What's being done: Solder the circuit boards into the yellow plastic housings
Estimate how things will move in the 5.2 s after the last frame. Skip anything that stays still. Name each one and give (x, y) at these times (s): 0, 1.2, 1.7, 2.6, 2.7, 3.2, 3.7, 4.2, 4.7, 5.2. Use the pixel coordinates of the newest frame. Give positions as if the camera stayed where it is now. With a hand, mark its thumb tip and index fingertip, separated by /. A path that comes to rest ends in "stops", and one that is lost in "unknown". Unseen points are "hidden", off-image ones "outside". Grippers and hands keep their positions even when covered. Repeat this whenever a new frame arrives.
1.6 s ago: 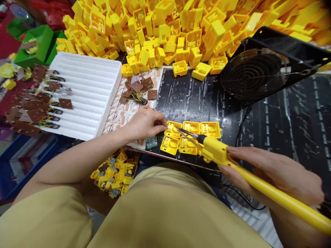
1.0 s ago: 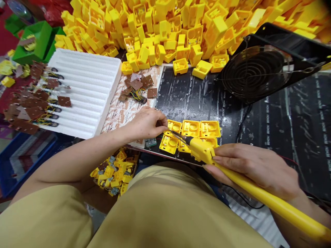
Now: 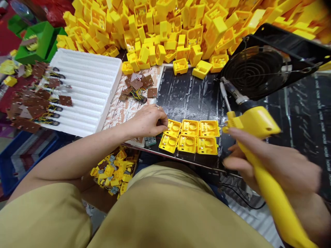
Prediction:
yellow soldering gun: (249, 136) (236, 127) (234, 114) (274, 110) (271, 115) (278, 119) (242, 123) (255, 122) outside outside
green circuit board with wires: hidden hidden (145, 3) (202, 121) (199, 124) (206, 126) (194, 130) (198, 126) (292, 141) (314, 157)
right hand: (220, 152)/(225, 132) (203, 139)/(211, 128) (199, 131)/(207, 118) (196, 135)/(242, 115) (190, 139)/(237, 121) (195, 140)/(231, 122) (187, 141)/(213, 126) (189, 140)/(224, 123) (270, 153)/outside (303, 170)/outside

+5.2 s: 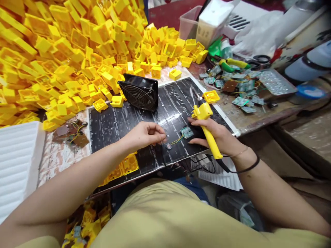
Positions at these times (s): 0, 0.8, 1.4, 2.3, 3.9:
yellow soldering gun: (205, 121) (213, 136) (198, 124) (230, 160) hidden
green circuit board with wires: (187, 132) (195, 130) (187, 131) stops
left hand: (172, 141)/(164, 138) (197, 135)/(187, 135) (180, 134)/(179, 136) (178, 136)/(177, 139) (178, 137)/(176, 139)
right hand: (189, 142)/(190, 126) (191, 145)/(201, 136) (189, 133)/(185, 126) (232, 169)/(235, 146) unknown

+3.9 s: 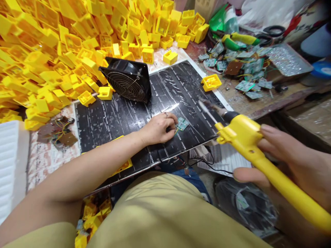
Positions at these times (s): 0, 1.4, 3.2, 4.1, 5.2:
yellow soldering gun: hidden (239, 138) (242, 128) (200, 115) (166, 153)
green circuit board with wires: (182, 124) (182, 124) (182, 124) (180, 129) (102, 173)
left hand: (174, 130)/(172, 132) (173, 130)/(171, 133) (173, 130)/(172, 133) (141, 140)/(145, 141) (89, 156)/(111, 150)

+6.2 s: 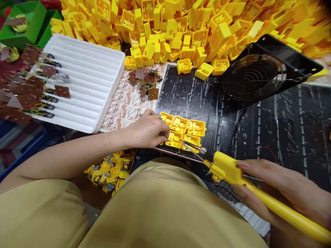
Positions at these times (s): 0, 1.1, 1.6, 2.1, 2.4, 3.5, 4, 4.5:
yellow soldering gun: hidden (215, 172) (220, 174) (225, 165) (220, 168) hidden (233, 138) (217, 108)
left hand: (164, 138)/(163, 141) (166, 138)/(163, 141) (166, 138)/(163, 141) (165, 133)/(165, 136) (167, 131)/(165, 135) (167, 131)/(165, 135) (164, 85)/(165, 80) outside

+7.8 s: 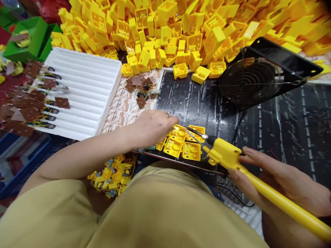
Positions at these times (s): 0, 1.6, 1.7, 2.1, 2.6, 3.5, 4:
yellow soldering gun: (232, 160) (215, 166) (211, 165) (212, 164) (221, 162) (226, 161) (220, 160)
left hand: (165, 124)/(166, 126) (169, 132)/(166, 135) (169, 132)/(166, 134) (169, 133)/(166, 134) (169, 131)/(167, 134) (163, 122)/(166, 122) (171, 125)/(169, 128)
right hand: (231, 165)/(241, 145) (216, 172)/(212, 167) (214, 174)/(207, 170) (223, 177)/(204, 173) (227, 178)/(222, 162) (226, 165)/(237, 145) (216, 166)/(227, 145)

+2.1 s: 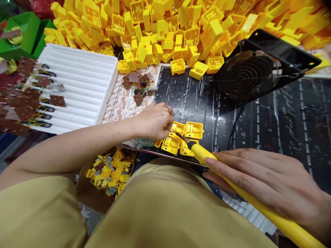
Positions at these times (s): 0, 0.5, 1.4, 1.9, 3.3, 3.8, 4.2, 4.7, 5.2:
yellow soldering gun: (209, 159) (217, 157) (222, 156) (216, 155) hidden (209, 154) (214, 141) (219, 128) (208, 126)
green circuit board with wires: hidden hidden (159, 123) hidden hidden hidden hidden hidden (150, 122)
left hand: (166, 129)/(164, 131) (166, 128)/(164, 131) (160, 119)/(164, 119) (168, 122)/(166, 125) (169, 122)/(168, 124) (169, 122)/(167, 124) (168, 122)/(166, 124) (175, 155)/(186, 128) (148, 87)/(153, 85)
right hand: (220, 172)/(200, 168) (224, 173)/(217, 157) (222, 160)/(233, 139) (213, 161)/(223, 139) unknown

